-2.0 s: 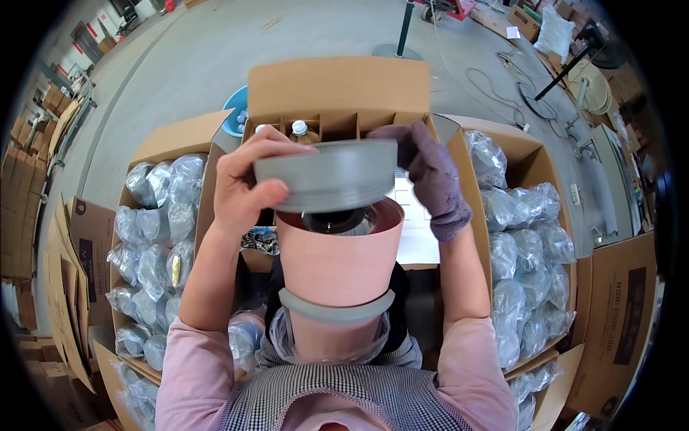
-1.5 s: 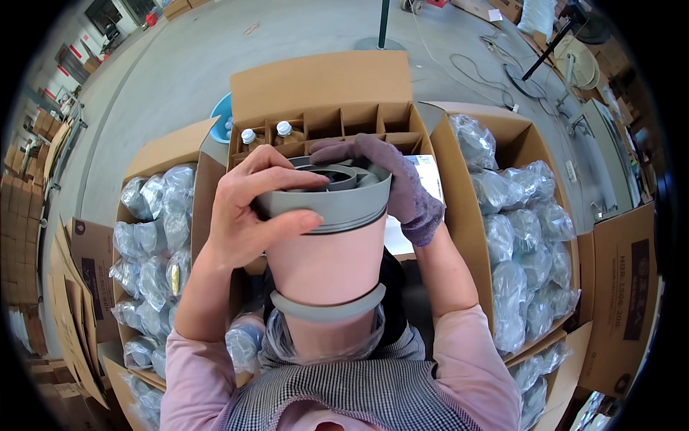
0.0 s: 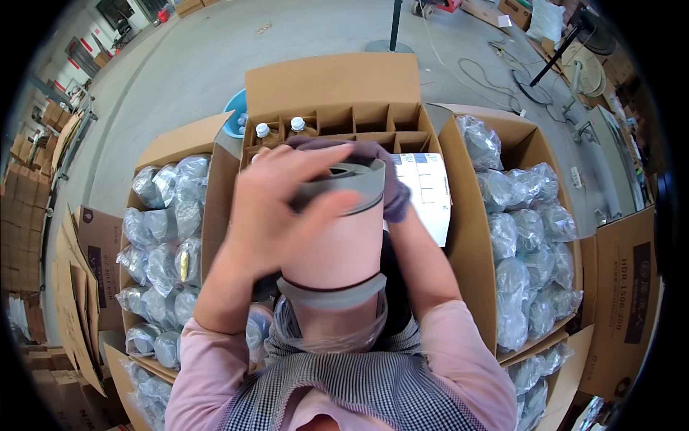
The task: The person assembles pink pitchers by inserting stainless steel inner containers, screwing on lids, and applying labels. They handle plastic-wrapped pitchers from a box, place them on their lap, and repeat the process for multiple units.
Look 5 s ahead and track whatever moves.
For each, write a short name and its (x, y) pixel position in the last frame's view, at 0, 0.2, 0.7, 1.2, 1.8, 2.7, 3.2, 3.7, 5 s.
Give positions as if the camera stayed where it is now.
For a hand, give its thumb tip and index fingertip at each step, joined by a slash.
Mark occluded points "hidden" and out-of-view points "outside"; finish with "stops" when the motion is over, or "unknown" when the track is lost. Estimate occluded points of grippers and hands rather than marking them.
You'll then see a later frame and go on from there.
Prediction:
pink pitcher: (334, 264) (327, 260) (324, 271) (337, 271) (339, 273) (341, 264) (318, 266) (317, 267) (326, 266)
round grey screw-on lid: (338, 183) (321, 179) (308, 193) (341, 191) (353, 186) (342, 181) (302, 190) (293, 190) (309, 186)
left hand: (337, 195)/(334, 157) (275, 179)/(303, 169) (249, 182)/(292, 175) (345, 191)/(333, 181) (357, 198)/(343, 172) (306, 178)/(317, 169) (255, 179)/(289, 185) (248, 184)/(282, 181) (266, 185)/(293, 176)
right hand: (362, 143)/(316, 150) (360, 140)/(325, 145) (378, 132)/(322, 138) (340, 174)/(324, 168) (330, 175)/(307, 157) (366, 178)/(342, 157) (328, 186)/(326, 170) (314, 188)/(322, 170) (326, 191)/(310, 177)

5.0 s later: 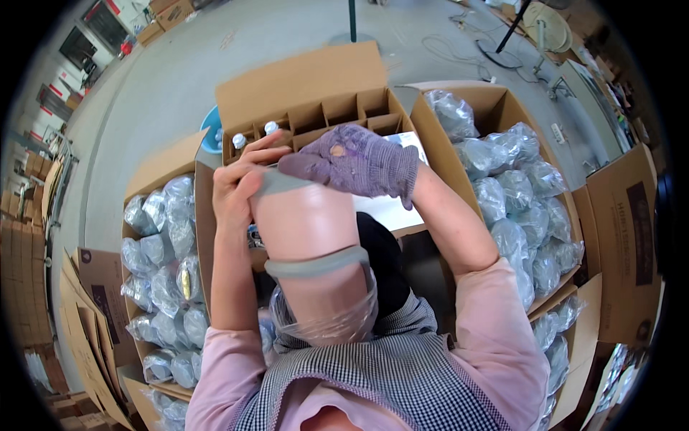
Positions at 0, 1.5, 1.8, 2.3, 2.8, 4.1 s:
pink pitcher: (315, 250) (340, 258) (323, 260) (314, 271) (302, 265) (296, 257)
round grey screw-on lid: (289, 178) (341, 164) (306, 186) (297, 181) (260, 208) (260, 207)
clear plastic bag: (323, 321) (317, 343) (318, 324) (319, 288) (308, 285) (303, 280)
left hand: (248, 183)/(272, 172) (290, 298)/(296, 275) (260, 309)/(255, 298) (213, 174)/(230, 182) (177, 236)/(205, 245) (179, 243)/(216, 243)
right hand: (305, 179)/(288, 170) (331, 141)/(334, 151) (311, 129)/(308, 167) (344, 162)/(319, 146) (402, 186)/(390, 171) (355, 189)/(345, 180)

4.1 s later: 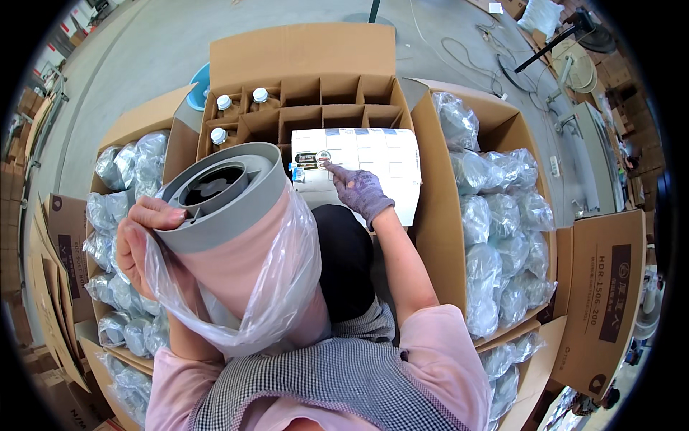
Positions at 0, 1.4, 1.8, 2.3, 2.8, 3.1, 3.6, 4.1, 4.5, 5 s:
pink pitcher: (253, 256) (266, 260) (243, 297) (368, 267) (411, 324) (403, 302) (357, 292) (315, 290) (317, 286) (319, 292)
round grey screw-on lid: (221, 192) (240, 181) (211, 197) (461, 218) (508, 336) (513, 333) (262, 249) (228, 264) stops
clear plastic bag: (253, 296) (264, 289) (235, 267) (384, 262) (421, 327) (416, 312) (352, 293) (312, 291) (313, 286) (316, 292)
left hand: (126, 225)/(166, 228) (150, 192)/(186, 202) (163, 36)/(163, 88) (279, 300)/(297, 341) (322, 347)/(327, 349) (316, 328)/(324, 327) (297, 319)/(299, 306) (263, 307)/(268, 296) (267, 314)/(275, 300) (267, 315)/(274, 303)
right hand: (337, 178)/(328, 165) (351, 166)/(342, 125) (261, 251)/(205, 183) (523, 249)/(519, 221) (497, 290)/(488, 276) (490, 287)/(480, 275) (452, 283)/(442, 276) (426, 288)/(418, 281) (430, 291)/(422, 285) (438, 302)/(432, 294)

